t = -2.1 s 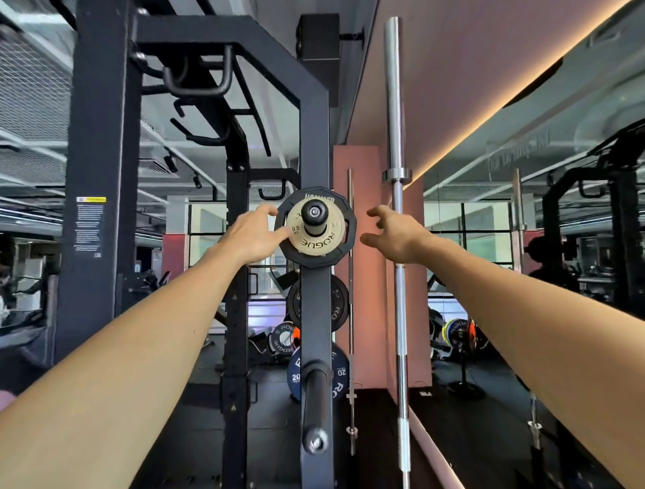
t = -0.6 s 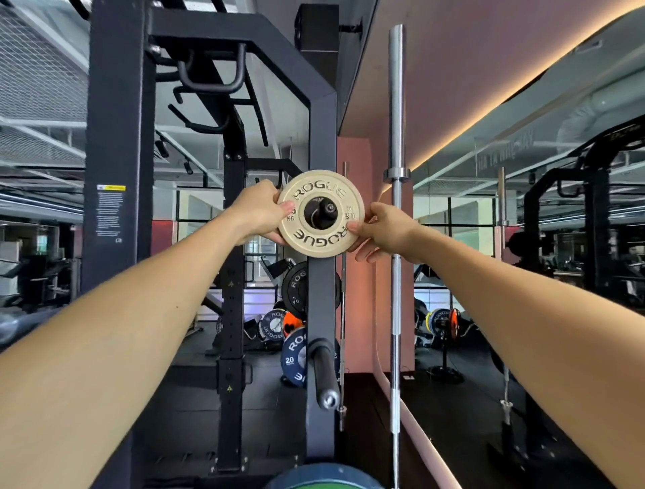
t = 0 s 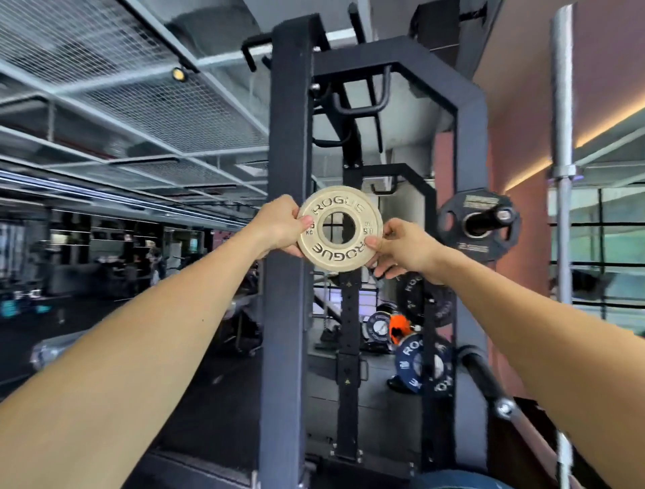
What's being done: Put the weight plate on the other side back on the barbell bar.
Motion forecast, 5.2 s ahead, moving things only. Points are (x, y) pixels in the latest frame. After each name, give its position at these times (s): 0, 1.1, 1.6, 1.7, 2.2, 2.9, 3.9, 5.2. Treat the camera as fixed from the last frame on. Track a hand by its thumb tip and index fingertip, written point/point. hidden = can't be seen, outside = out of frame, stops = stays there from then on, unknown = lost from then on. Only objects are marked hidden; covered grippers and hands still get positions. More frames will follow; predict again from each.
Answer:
small cream Rogue weight plate: (339, 229) (177, 238) (146, 249) (128, 255) (17, 297) (12, 362) (129, 332) (223, 306)
left hand: (303, 219)/(296, 224) (161, 230)/(157, 232) (136, 240)/(133, 241) (120, 246)/(114, 247) (22, 284)/(22, 285) (14, 344)/(20, 341) (126, 322)/(123, 320) (217, 302)/(215, 300)
right hand: (359, 237)/(371, 238) (196, 241)/(205, 246) (162, 251)/(173, 257) (143, 258)/(157, 264) (25, 303)/(43, 313) (28, 365)/(46, 377) (149, 338)/(153, 345) (237, 309)/(240, 316)

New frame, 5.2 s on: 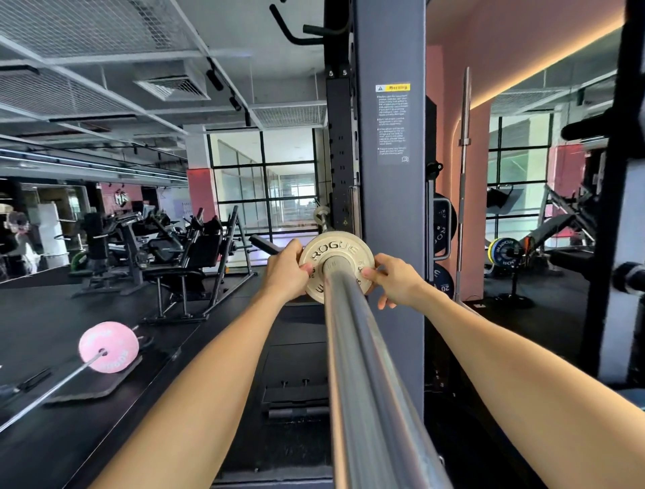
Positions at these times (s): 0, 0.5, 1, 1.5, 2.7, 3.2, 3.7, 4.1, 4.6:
black barbell collar clamp: (197, 476) (197, 476) (197, 476) (197, 476) (199, 467) (188, 462) (138, 467) (97, 458) outside
left hand: (309, 263)/(306, 260) (301, 333)/(284, 313) (106, 429)/(84, 393) outside outside/(197, 479) (182, 482)/(181, 473) outside/(132, 477) outside/(100, 477) outside
right hand: (363, 268)/(371, 277) (368, 337)/(376, 314) (212, 443)/(235, 378) (43, 480)/(101, 401) (219, 476)/(224, 471) (215, 464)/(216, 468) (179, 472)/(185, 467) (146, 479)/(159, 477) outside/(211, 483)

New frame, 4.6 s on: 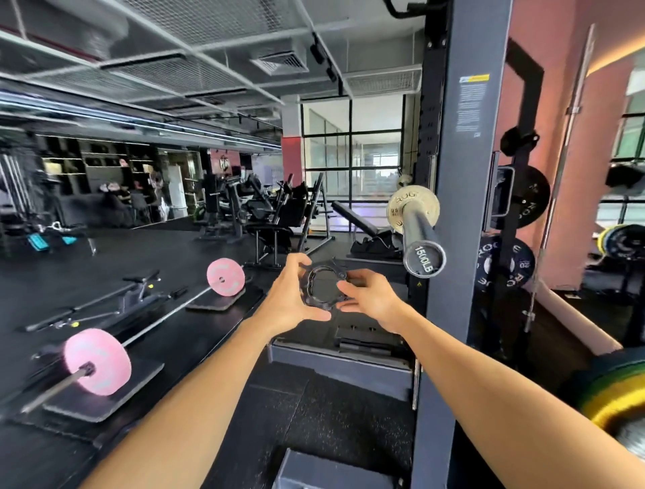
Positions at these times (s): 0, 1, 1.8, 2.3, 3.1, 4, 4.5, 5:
black barbell collar clamp: (324, 285) (360, 302) (423, 261) (422, 234) (414, 208) stops
left hand: (330, 320)/(314, 268) (353, 298)/(361, 254) (392, 247)/(411, 215) (392, 235)/(411, 210) (391, 216)/(389, 223) (393, 209)/(389, 212) (392, 211)/(389, 211) (441, 197)/(427, 205)
right hand: (340, 286)/(347, 279) (393, 293)/(409, 290) (448, 258)/(452, 259) (441, 235)/(441, 248) (430, 213)/(434, 226) (429, 211)/(437, 208) (433, 206)/(424, 188) (429, 217)/(427, 215)

